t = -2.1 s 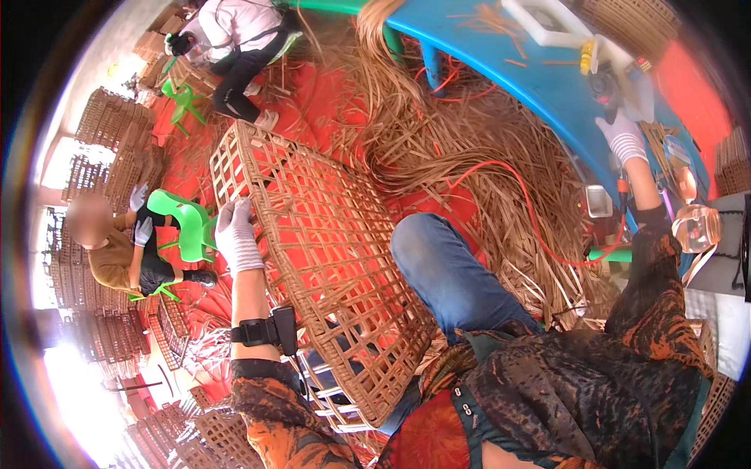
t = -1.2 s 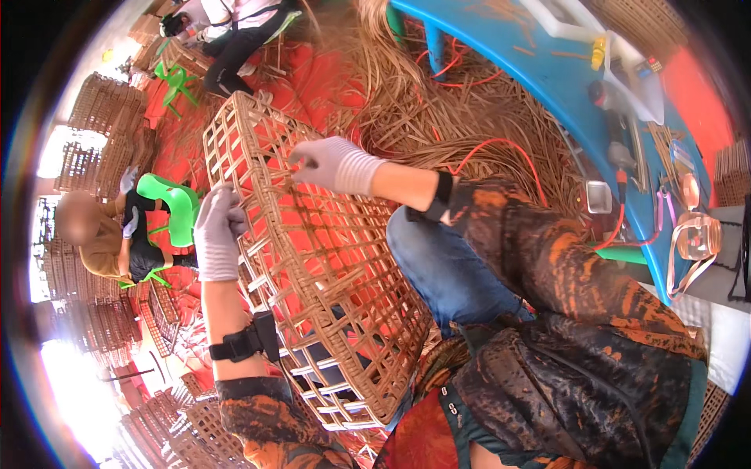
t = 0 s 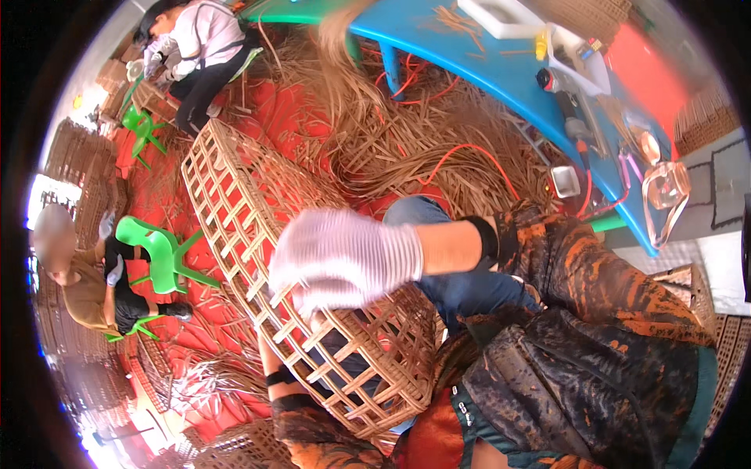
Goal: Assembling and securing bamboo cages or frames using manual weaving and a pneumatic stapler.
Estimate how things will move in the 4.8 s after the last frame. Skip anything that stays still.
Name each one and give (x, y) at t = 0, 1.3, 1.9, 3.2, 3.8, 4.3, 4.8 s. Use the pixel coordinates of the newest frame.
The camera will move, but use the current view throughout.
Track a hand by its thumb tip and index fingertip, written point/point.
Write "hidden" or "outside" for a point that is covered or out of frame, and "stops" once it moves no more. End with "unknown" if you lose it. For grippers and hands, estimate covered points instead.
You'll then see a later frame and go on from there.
woven rectangular lattice basket: (303, 287) (299, 273) (361, 213) (319, 265) stops
long tan weaving strips: hidden hidden hidden hidden (280, 342) (224, 374) (350, 403)
left hand: (263, 328)/(278, 322) (294, 347)/(301, 339) (292, 247)/(308, 225) (266, 350)/(268, 341) (249, 363)/(253, 353) (214, 429)/(214, 423) outside
right hand: (297, 314)/(284, 303) (419, 430)/(412, 408) (418, 406)/(385, 369) (354, 284)/(350, 273) (300, 331)/(301, 324) (233, 324)/(241, 314) (239, 190)/(239, 199)

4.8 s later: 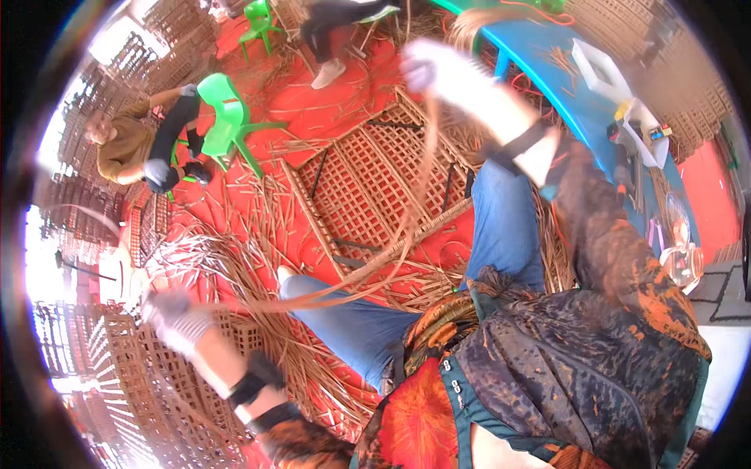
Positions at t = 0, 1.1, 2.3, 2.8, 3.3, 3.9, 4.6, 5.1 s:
long tan weaving strips: (370, 270) (438, 132) (384, 175) (369, 171) (364, 188) (353, 189) (359, 182) (377, 181)
left hand: (152, 311)/(161, 306) (366, 144)/(365, 149) (392, 196)/(390, 185) (369, 192)/(366, 189) (370, 216)/(360, 219) (331, 224)/(333, 224) (225, 261)/(221, 251) (349, 208)/(349, 199)
right hand: (406, 61)/(399, 68) (438, 94)/(435, 99) (403, 205)/(408, 200) (382, 194)/(376, 182) (368, 193)/(374, 204) (373, 212)/(372, 210) (427, 122)/(427, 121) (409, 158)/(401, 153)

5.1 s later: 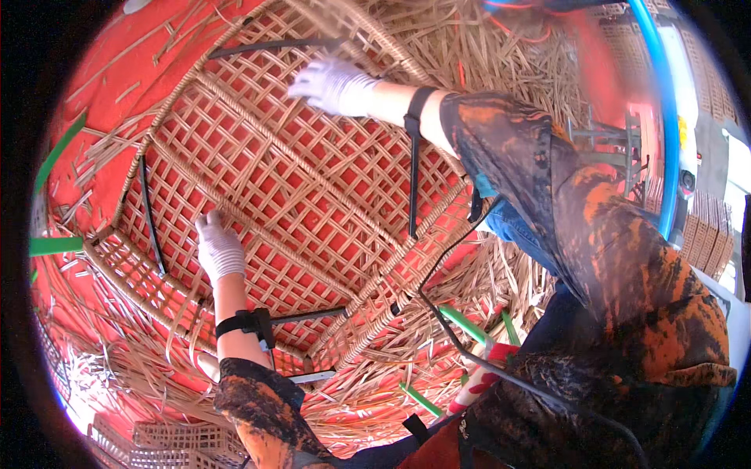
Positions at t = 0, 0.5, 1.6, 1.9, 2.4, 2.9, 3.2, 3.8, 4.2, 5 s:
long tan weaving strips: (256, 164) (251, 170) (293, 195) (293, 206) (303, 204) (313, 206) (319, 200) (302, 215) (305, 221) (296, 244)
left hand: (226, 233)/(218, 216) (226, 208)/(225, 210) (255, 247)/(254, 232) (260, 252)/(254, 243) (261, 260)/(257, 252) (258, 253)/(264, 256) (262, 256)/(265, 261) (267, 259)/(260, 250) (280, 264)/(276, 256) (260, 293)/(265, 300)
right hand: (310, 101)/(292, 92) (285, 122)/(285, 117) (346, 164)/(342, 151) (351, 169)/(349, 157) (351, 171)/(348, 160) (369, 160)/(368, 147) (373, 126)/(373, 123) (352, 175)/(346, 169) (340, 183)/(344, 178) (341, 146)/(334, 134)

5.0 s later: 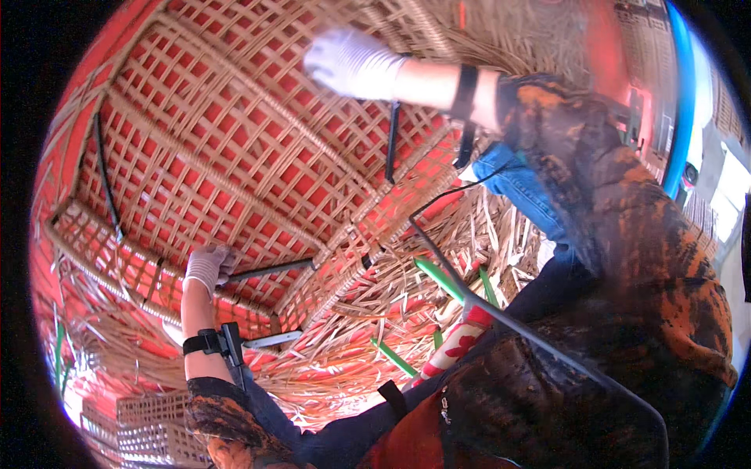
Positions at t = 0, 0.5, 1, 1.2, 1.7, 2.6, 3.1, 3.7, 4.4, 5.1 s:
woven rectangular lattice basket: (249, 147) (249, 147) (250, 153) (234, 177) (232, 164) (184, 305) (181, 299) (208, 373) (279, 416) (279, 416)
long tan weaving strips: (256, 188) (200, 295) (211, 312) (208, 342) (201, 391) (201, 391) (201, 391) (201, 391) (228, 379) hidden
left hand: (223, 246)/(228, 253) (187, 340)/(189, 330) (196, 419)/(200, 423) (179, 414)/(177, 413) (141, 308)/(140, 310) unknown
right hand: (315, 77)/(309, 64) outside (410, 7)/outside (392, 11)/outside (404, 12)/(417, 5) (513, 430)/(470, 415) (578, 366)/(565, 345) unknown

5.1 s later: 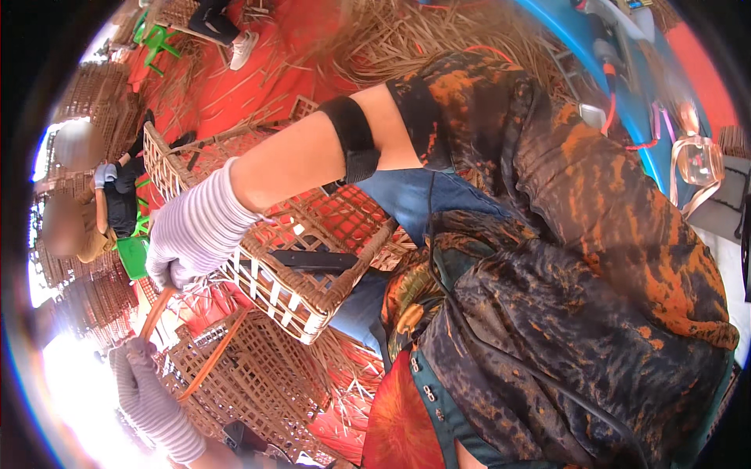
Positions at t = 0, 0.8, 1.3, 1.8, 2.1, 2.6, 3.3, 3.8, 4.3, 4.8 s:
woven rectangular lattice basket: (282, 223) (282, 223) (282, 223) (282, 223) (282, 223) (282, 223) (282, 223) (263, 206) (276, 152) (294, 161)
long tan weaving strips: (156, 314) (227, 167) (201, 164) (231, 149) (250, 158) (310, 124) (355, 189) (253, 136) (297, 42) (305, 48)
left hand: (132, 348)/(144, 347) (153, 445)/(159, 443) (158, 367)/(178, 374) (174, 264)/(198, 290) (187, 271)/(209, 270) (232, 293)/(244, 291) (264, 281)/(257, 274) (268, 271)/(260, 264) (304, 243)/(262, 244) (278, 262)/(256, 245)
right hand: (177, 291)/(173, 284) (288, 53)/(295, 51) outside (187, 156)/(169, 160) (230, 172)/(232, 163) (336, 4)/outside (290, 260)/(289, 248) (244, 213)/(259, 215) (299, 125)/(307, 145) (287, 143)/(303, 154)

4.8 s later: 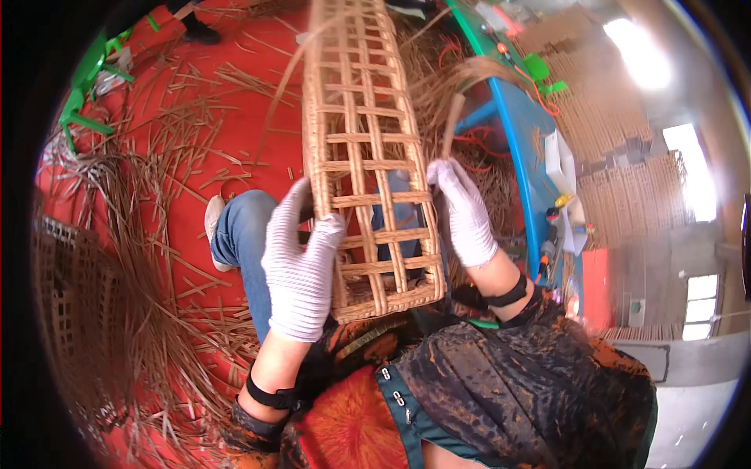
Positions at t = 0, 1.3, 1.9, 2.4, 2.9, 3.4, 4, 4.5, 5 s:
woven rectangular lattice basket: (370, 164) hidden (320, 194) (352, 198) (327, 210) (290, 209) (294, 207) (347, 201) (352, 191)
long tan weaving strips: (452, 123) (412, 129) (259, 160) (284, 151) (269, 143) (258, 125) (239, 130) (272, 147) (277, 151)
right hand: (447, 165)/(435, 178) (435, 164)/(430, 156) (330, 197)/(324, 194) (336, 186)/(324, 176) (322, 193)/(308, 180) (343, 163)/(334, 158) (304, 184)/(286, 167) (361, 211)/(337, 196) (357, 208)/(335, 198)

